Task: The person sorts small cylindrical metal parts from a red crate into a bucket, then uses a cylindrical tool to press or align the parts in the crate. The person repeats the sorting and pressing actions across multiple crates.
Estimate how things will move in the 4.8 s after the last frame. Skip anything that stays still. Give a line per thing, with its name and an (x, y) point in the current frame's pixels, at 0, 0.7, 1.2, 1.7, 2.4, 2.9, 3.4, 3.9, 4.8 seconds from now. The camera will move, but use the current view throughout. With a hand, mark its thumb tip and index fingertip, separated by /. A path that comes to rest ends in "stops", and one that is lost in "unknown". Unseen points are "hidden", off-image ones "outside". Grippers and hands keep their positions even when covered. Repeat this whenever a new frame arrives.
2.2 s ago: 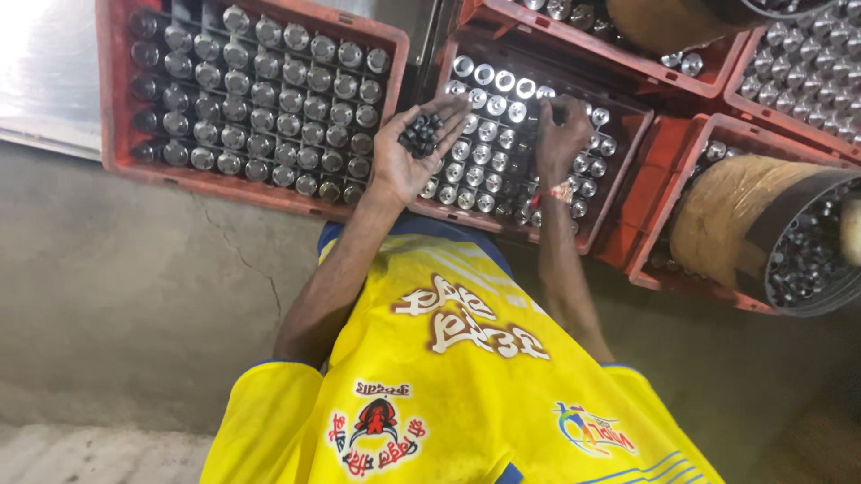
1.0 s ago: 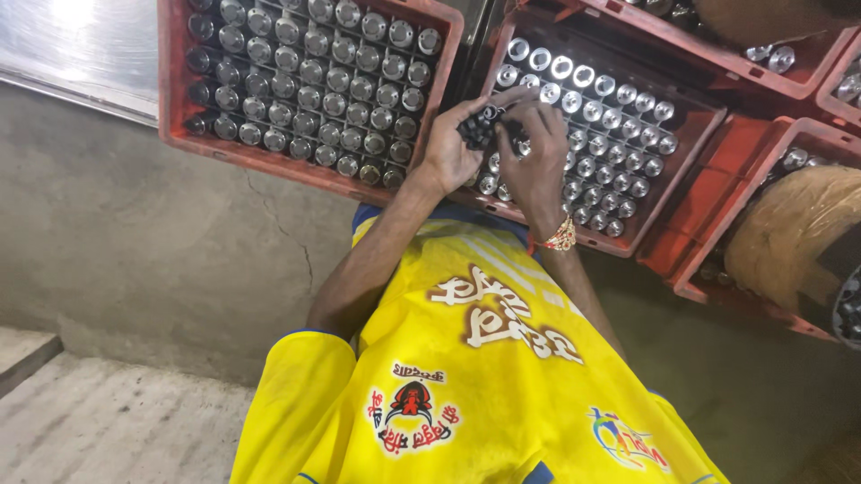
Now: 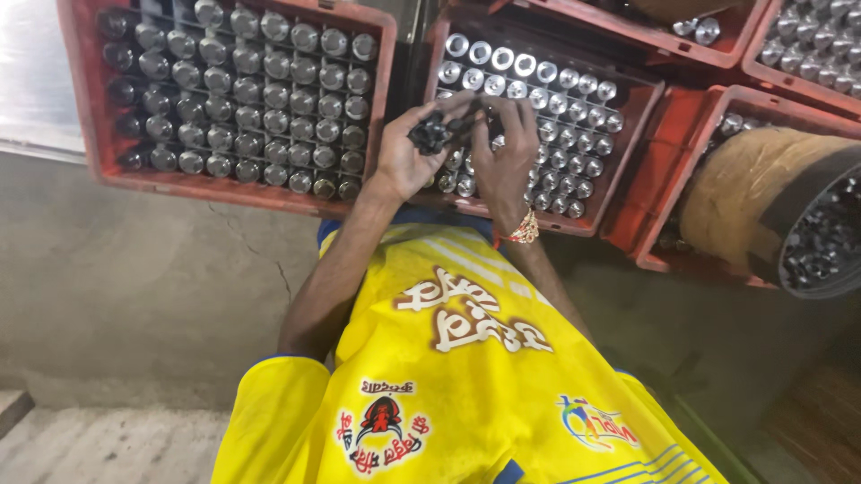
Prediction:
handful of small black metal parts: (430, 133) (423, 134) (420, 131) (423, 133) (441, 146) (426, 126) (422, 125) (425, 130) (404, 123)
left hand: (428, 104)/(465, 95) (422, 105)/(461, 95) (418, 101)/(459, 92) (421, 103)/(465, 98) (440, 117)/(474, 114) (421, 98)/(452, 98) (417, 95)/(448, 96) (416, 99)/(456, 89) (398, 94)/(431, 88)
right hand: (485, 119)/(487, 103) (561, 83)/(571, 87) (563, 72)/(572, 68) (563, 66)/(609, 55) (486, 148)/(495, 138) (590, 79)/(602, 75) (583, 76)/(595, 68) (435, 160)/(438, 148) (599, 87)/(605, 83)

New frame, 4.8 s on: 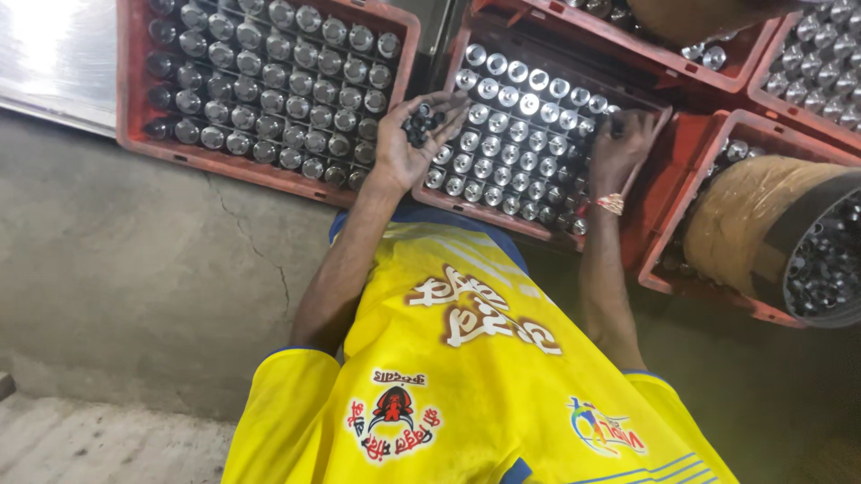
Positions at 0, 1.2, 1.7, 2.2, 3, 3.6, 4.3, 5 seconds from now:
handful of small black metal parts: (421, 124) (428, 152) (394, 109) (387, 119) (409, 131) (409, 127) (413, 145) (419, 129)
left hand: (418, 95)/(450, 93) (432, 123)/(456, 119) (392, 76)/(432, 70) (384, 84)/(421, 76) (408, 95)/(447, 89) (407, 93)/(447, 87) (410, 108)/(449, 106) (424, 90)/(467, 89)
right hand: (611, 109)/(618, 104) (462, 135)/(466, 129) (456, 72)/(461, 64) (450, 70)/(452, 66) (475, 97)/(483, 90) (475, 89)/(476, 77) (437, 159)/(427, 142) (507, 74)/(513, 68)

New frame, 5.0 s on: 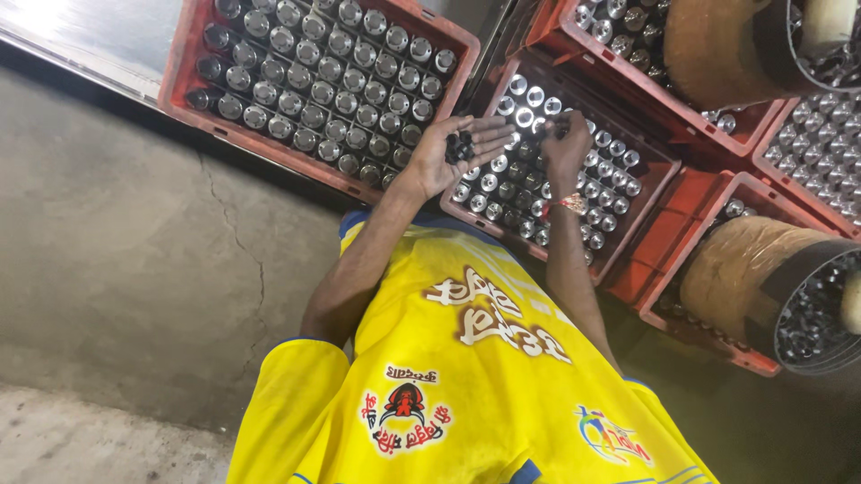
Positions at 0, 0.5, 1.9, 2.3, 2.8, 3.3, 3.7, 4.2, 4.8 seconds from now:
handful of small black metal parts: (459, 147) (455, 144) (451, 145) (464, 156) (457, 150) (456, 145) (448, 152) (451, 164) (471, 182)
left hand: (472, 111)/(510, 117) (464, 110)/(504, 113) (455, 110)/(495, 111) (471, 123)/(508, 127) (464, 119)/(496, 127) (462, 116)/(496, 121) (456, 122)/(492, 128) (461, 142)/(495, 154) (475, 157)/(501, 169)
right hand: (545, 110)/(552, 106) (531, 118)/(547, 112) (543, 125)/(548, 119) (477, 169)/(484, 160) (573, 144)/(585, 142) (557, 166)/(573, 142) (556, 161)/(565, 154) (448, 187)/(454, 172) (536, 199)/(543, 189)

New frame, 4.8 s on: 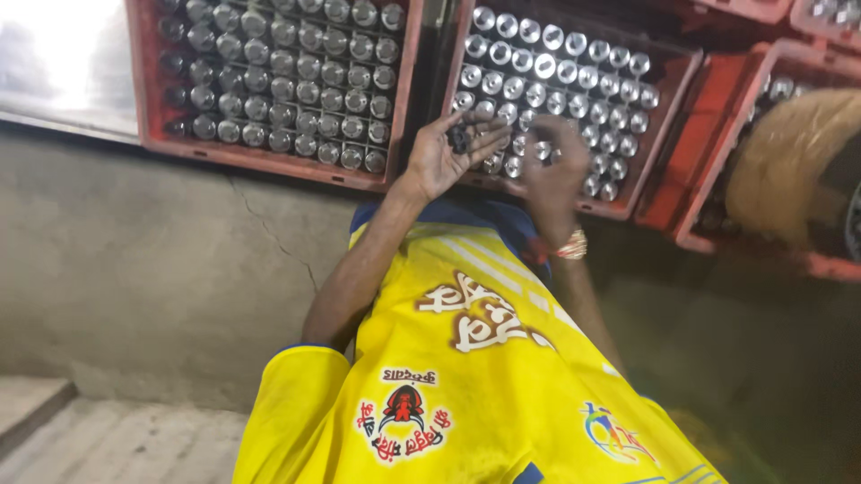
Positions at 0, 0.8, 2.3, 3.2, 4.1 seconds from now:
handful of small black metal parts: (460, 137) (443, 143) (455, 119) (496, 126) (465, 122)
left hand: (458, 109)/(489, 115) (433, 118)/(458, 118) (448, 96)/(480, 91) (494, 101)/(531, 93) (462, 99)/(488, 101)
right hand: (531, 138)/(535, 125) (582, 79)/(586, 77) (600, 90)/(612, 86) (576, 92)/(578, 85) (624, 92)/(637, 87)

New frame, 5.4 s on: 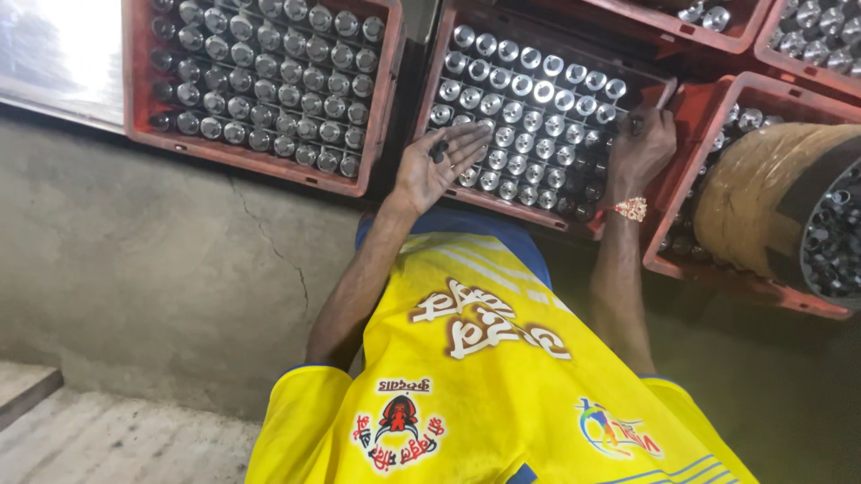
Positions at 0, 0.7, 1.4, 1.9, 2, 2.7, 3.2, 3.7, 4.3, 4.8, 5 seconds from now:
handful of small black metal parts: (439, 151) (435, 151) (447, 146) (406, 140) (403, 139) (396, 143) (412, 146) (407, 148) hidden hidden hidden
left hand: (442, 127)/(475, 126) (437, 130)/(467, 131) (444, 120)/(466, 120) (396, 116)/(420, 118) (391, 114)/(414, 116) (381, 119)/(415, 113) (401, 120)/(436, 119) (399, 120)/(433, 119) (406, 116)/(443, 110) stops
right hand: (625, 115)/(635, 112) (627, 124)/(627, 116) (459, 150)/(457, 133) (458, 98)/(466, 86) (449, 86)/(456, 77) (450, 110)/(449, 104) (466, 111)/(468, 101) (472, 81)/(483, 80) (452, 128)/(445, 114) (494, 95)/(498, 91) (494, 98)/(499, 91)

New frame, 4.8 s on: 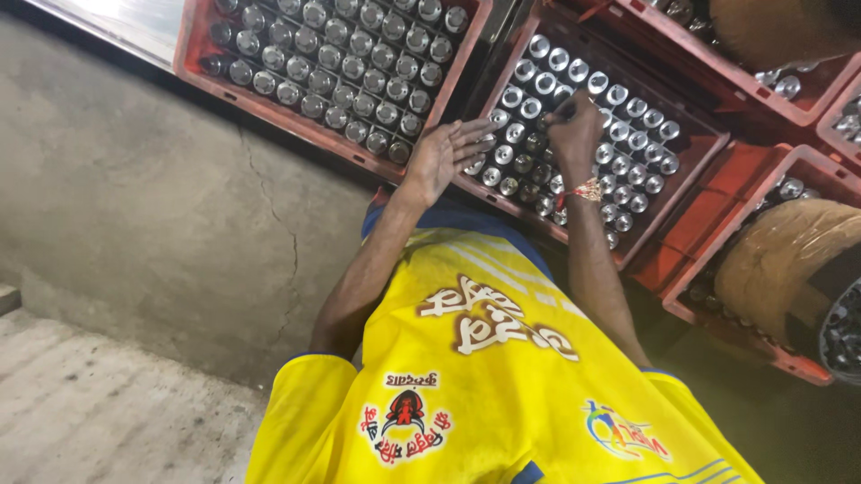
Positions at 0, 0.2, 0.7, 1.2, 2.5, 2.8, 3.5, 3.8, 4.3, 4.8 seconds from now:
handful of small black metal parts: hidden hidden hidden hidden hidden hidden hidden (607, 162) (551, 149) (499, 136)
left hand: (459, 118)/(491, 119) (461, 116)/(493, 118) (454, 128)/(481, 130) (487, 140)/(507, 146) (476, 130)/(498, 134) (476, 128)/(499, 132) (525, 129)/(544, 139) (561, 128)/(592, 134) (516, 130)/(559, 126) (489, 108)/(523, 107)
right hand: (549, 112)/(555, 109) (548, 114)/(555, 109) outside (831, 296)/(831, 303) (844, 263)/(859, 273) (846, 264)/(859, 271) unknown

